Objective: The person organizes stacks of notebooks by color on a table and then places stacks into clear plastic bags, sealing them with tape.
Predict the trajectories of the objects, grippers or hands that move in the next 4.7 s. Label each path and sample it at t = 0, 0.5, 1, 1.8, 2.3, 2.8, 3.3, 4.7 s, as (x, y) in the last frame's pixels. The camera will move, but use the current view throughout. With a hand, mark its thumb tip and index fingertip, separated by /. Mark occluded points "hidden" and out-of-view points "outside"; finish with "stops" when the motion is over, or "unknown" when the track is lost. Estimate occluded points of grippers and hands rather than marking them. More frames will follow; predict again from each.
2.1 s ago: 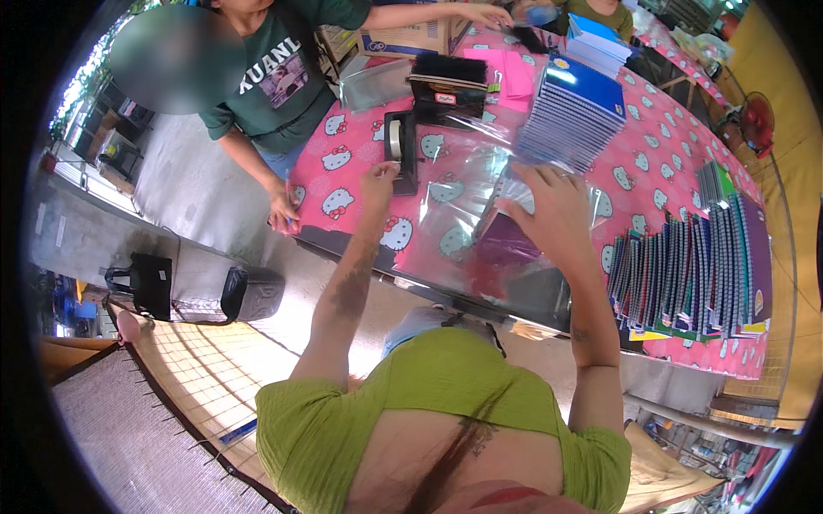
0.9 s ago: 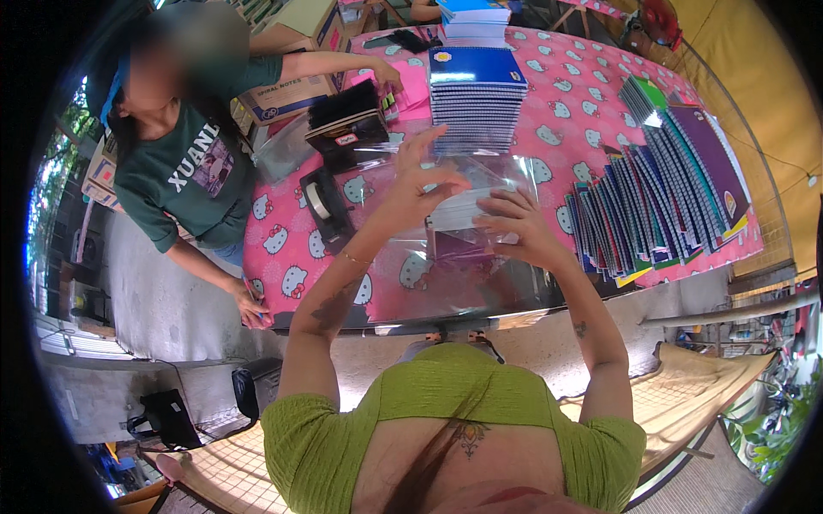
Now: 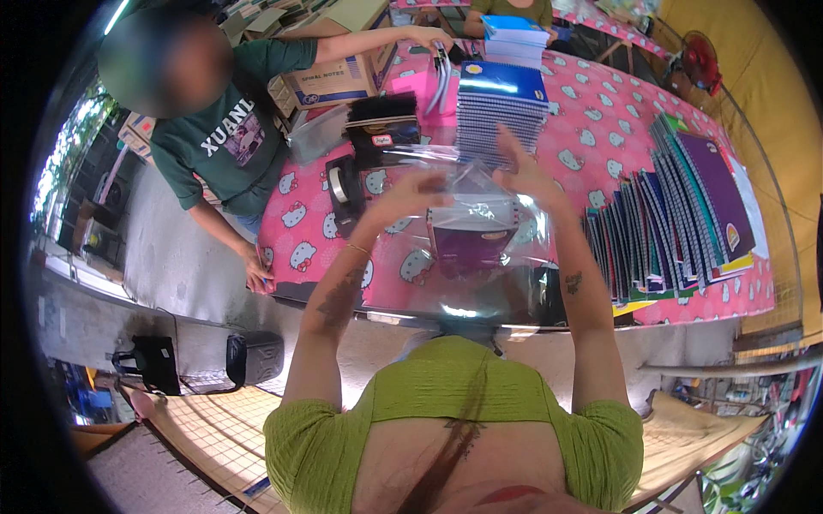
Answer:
plastic-wrapped bundle of purple notebooks: (472, 227) (465, 240) (476, 224) (475, 220) (476, 222) (464, 224) (352, 252) (302, 251)
left hand: (442, 196)/(446, 177) (454, 233)/(464, 206) (465, 216)/(463, 187) (349, 217)/(349, 219) (352, 209)/(348, 207) (461, 194)/(465, 198) (353, 277)/(323, 240) (657, 220)/(704, 189)
right hand: (482, 179)/(484, 150) (485, 240)/(479, 216) (487, 216)/(487, 192) (488, 204)/(488, 194) (490, 205)/(491, 194) (490, 209)/(496, 180) (491, 308)/(479, 292) (722, 265)/(735, 240)

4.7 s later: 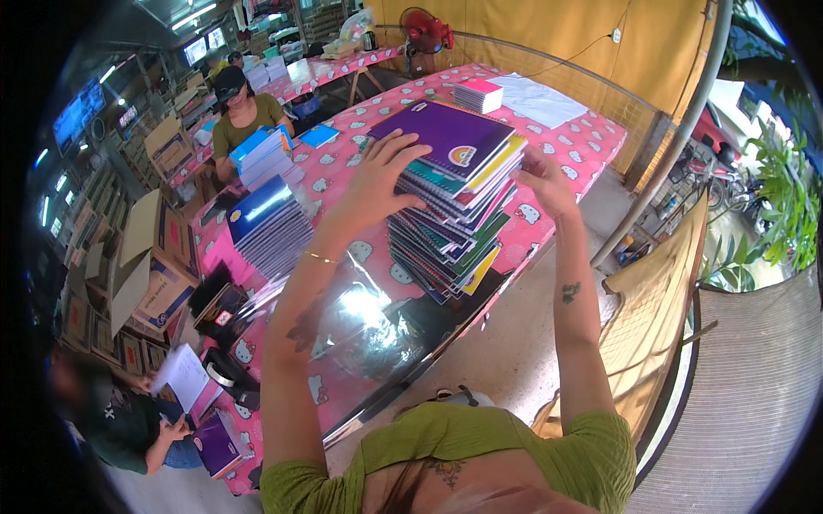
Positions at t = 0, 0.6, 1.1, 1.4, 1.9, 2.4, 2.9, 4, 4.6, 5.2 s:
stack of spiral notebooks with purple and light blue outer covers: (446, 157) (456, 148) (446, 153) (445, 155) (443, 154) (449, 154) (451, 136) (297, 324) (324, 357) (329, 351)
left hand: (420, 207)/(430, 147) (415, 197)/(415, 139) (398, 199)/(405, 150) (397, 197)/(404, 151) (394, 190)/(396, 150) (418, 221)/(408, 147) (430, 194)/(418, 133) (295, 363)/(257, 334) (329, 377)/(293, 348) (338, 367)/(299, 326)
right hand: (515, 173)/(510, 144) (499, 169)/(504, 106) (523, 192)/(496, 125) (513, 202)/(501, 131) (508, 197)/(502, 144) (493, 168)/(507, 135) (491, 129)/(505, 100) (328, 335)/(329, 266) (340, 368)/(339, 313) (342, 364)/(336, 323)

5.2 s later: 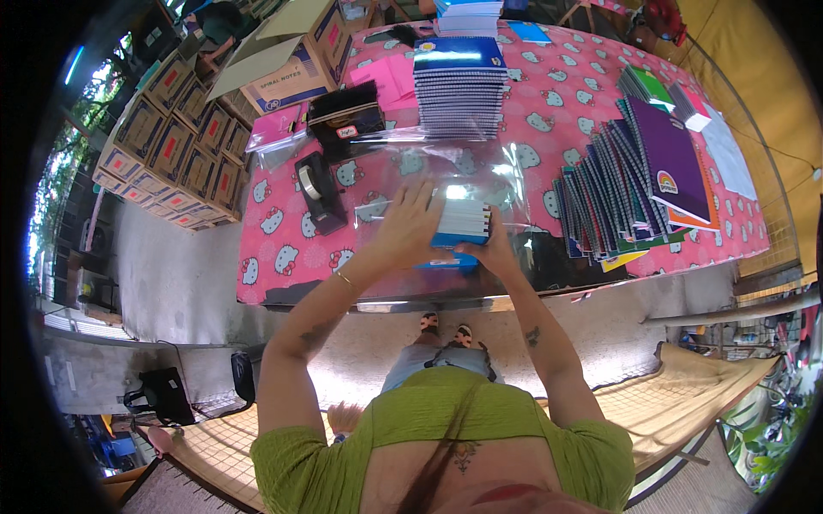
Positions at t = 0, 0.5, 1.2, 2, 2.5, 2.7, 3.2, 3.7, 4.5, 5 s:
stack of spiral notebooks with purple and light blue outer covers: (455, 230) (440, 224) (447, 215) (447, 214) (447, 214) (447, 214) (453, 215) (456, 217) (454, 216) (446, 213)
clear plastic wrapping sheet: (444, 216) (444, 216) (444, 216) (449, 226) (444, 223) (442, 220) (447, 194) (451, 188) (448, 191) (445, 200)
left hand: (451, 249)/(444, 187) (419, 214)/(412, 213) (416, 205)/(405, 209) (397, 292)/(397, 284) (394, 266)/(393, 260) (401, 216)/(393, 218) (432, 186)/(429, 169) (467, 173)/(466, 161) (458, 155)/(456, 148) (450, 210)/(456, 201)
right hand: (453, 249)/(473, 207) (486, 232)/(479, 228) (488, 214)/(494, 218) (486, 292)/(485, 282) (496, 273)/(496, 262) (498, 225)/(504, 208) (426, 264)/(432, 234) (429, 263)/(433, 235) (433, 264)/(434, 234) (426, 258)/(432, 229)

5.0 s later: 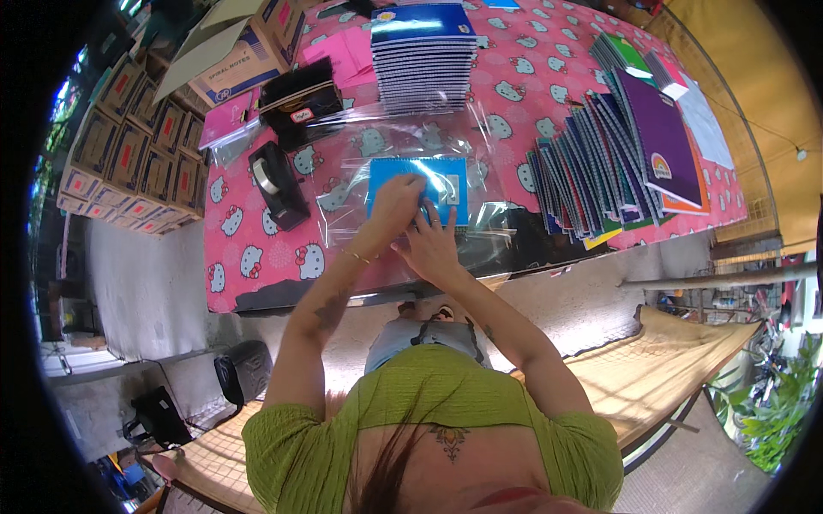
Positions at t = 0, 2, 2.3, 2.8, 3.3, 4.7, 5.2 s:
stack of spiral notebooks with purple and light blue outer covers: (418, 193) (414, 197) (424, 193) (427, 200) (433, 190) (423, 195) (420, 173)
clear plastic wrapping sheet: (418, 184) (415, 188) (418, 189) (421, 197) (425, 192) (421, 195) (417, 163)
left hand: (422, 192)/(428, 181) (359, 178)/(367, 195) (424, 193)/(430, 175) (431, 208)/(431, 193) (386, 221)/(375, 203) (423, 209)/(401, 211) (372, 199)/(370, 179)
right hand: (400, 245)/(404, 213) (426, 196)/(423, 182) (434, 198)/(440, 181) (413, 250)/(420, 212) (441, 236)/(443, 199) (430, 219)/(438, 192) (462, 114)/(453, 136)

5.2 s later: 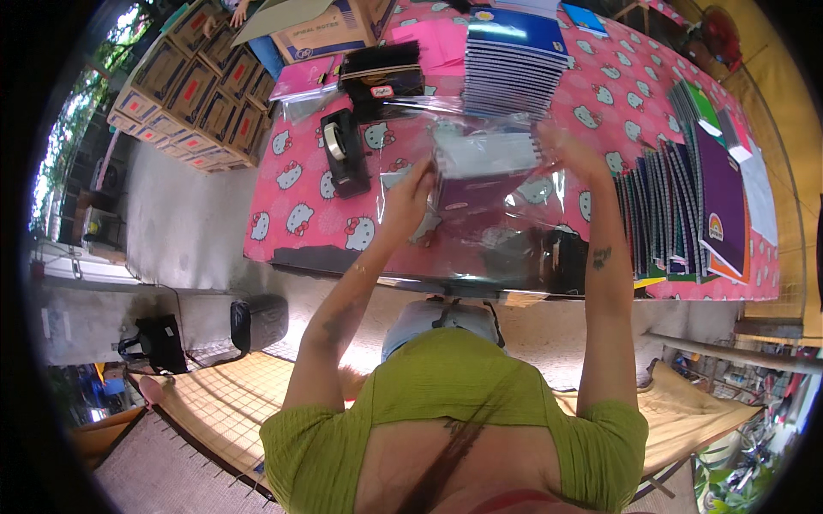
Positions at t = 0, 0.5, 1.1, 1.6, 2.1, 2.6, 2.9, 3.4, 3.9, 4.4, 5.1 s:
stack of spiral notebooks with purple and light blue outer covers: (486, 173) (465, 175) (452, 175) (473, 177) (473, 177) (473, 177) (473, 177) (473, 177) (472, 178) (469, 179) (476, 172)
clear plastic wrapping sheet: (486, 163) (454, 162) (435, 158) (474, 154) (479, 157) (473, 162) (478, 152) (474, 160) (473, 163) (471, 169) (476, 161)
left hand: (436, 187)/(438, 167) (343, 170)/(344, 170) (404, 148)/(409, 131) (459, 133)/(469, 128) (467, 142)/(476, 132) (489, 153)/(480, 95) (445, 87)/(442, 82) (479, 109)/(471, 100) (458, 155)/(471, 132) (453, 179)/(463, 160) (484, 118)/(478, 129)
right hand: (539, 127)/(525, 145) (465, 170)/(471, 140) (415, 157)/(425, 128) (507, 128)/(512, 108) (522, 178)/(529, 146) (494, 174)/(484, 158) (485, 109)/(487, 112) (482, 135)/(480, 122) (494, 165)/(484, 127) (493, 180)/(488, 163) (494, 158)/(494, 141)

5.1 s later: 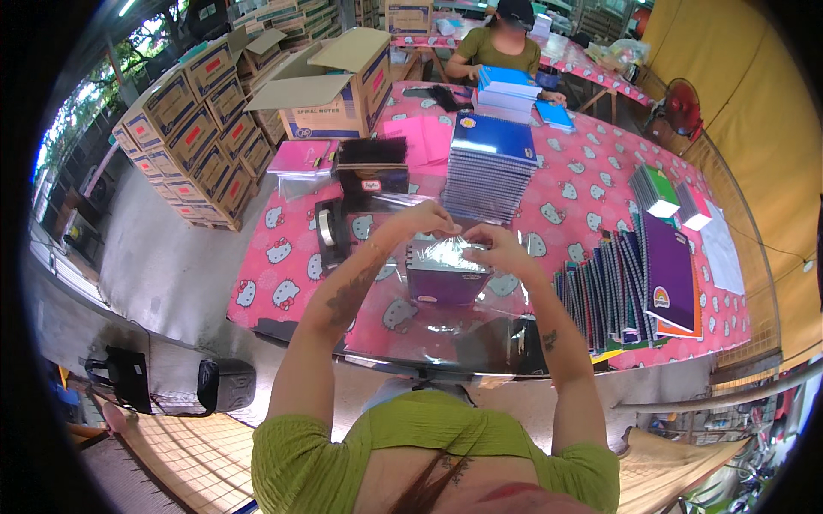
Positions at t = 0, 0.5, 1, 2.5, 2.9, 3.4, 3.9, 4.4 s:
stack of spiral notebooks with purple and light blue outer covers: (449, 269) (445, 271) (441, 272) (456, 286) (449, 285) (430, 286) (438, 280) (450, 284)
clear plastic wrapping sheet: (449, 258) (445, 261) (441, 262) (460, 268) (448, 265) (423, 273) (433, 262) (453, 263)
left hand: (457, 220)/(452, 229) (329, 257)/(328, 258) (365, 229)/(363, 222) (425, 292)/(408, 239) (334, 242)/(332, 238) (330, 275)/(326, 278) (413, 243)/(422, 233) (443, 248)/(451, 242)
right hand: (465, 256)/(465, 241) (463, 250)/(462, 238) (460, 250)/(460, 238) (467, 299)/(478, 264) (473, 263)/(480, 236) (418, 269)/(423, 251) (430, 281)/(432, 257) (470, 240)/(477, 222)

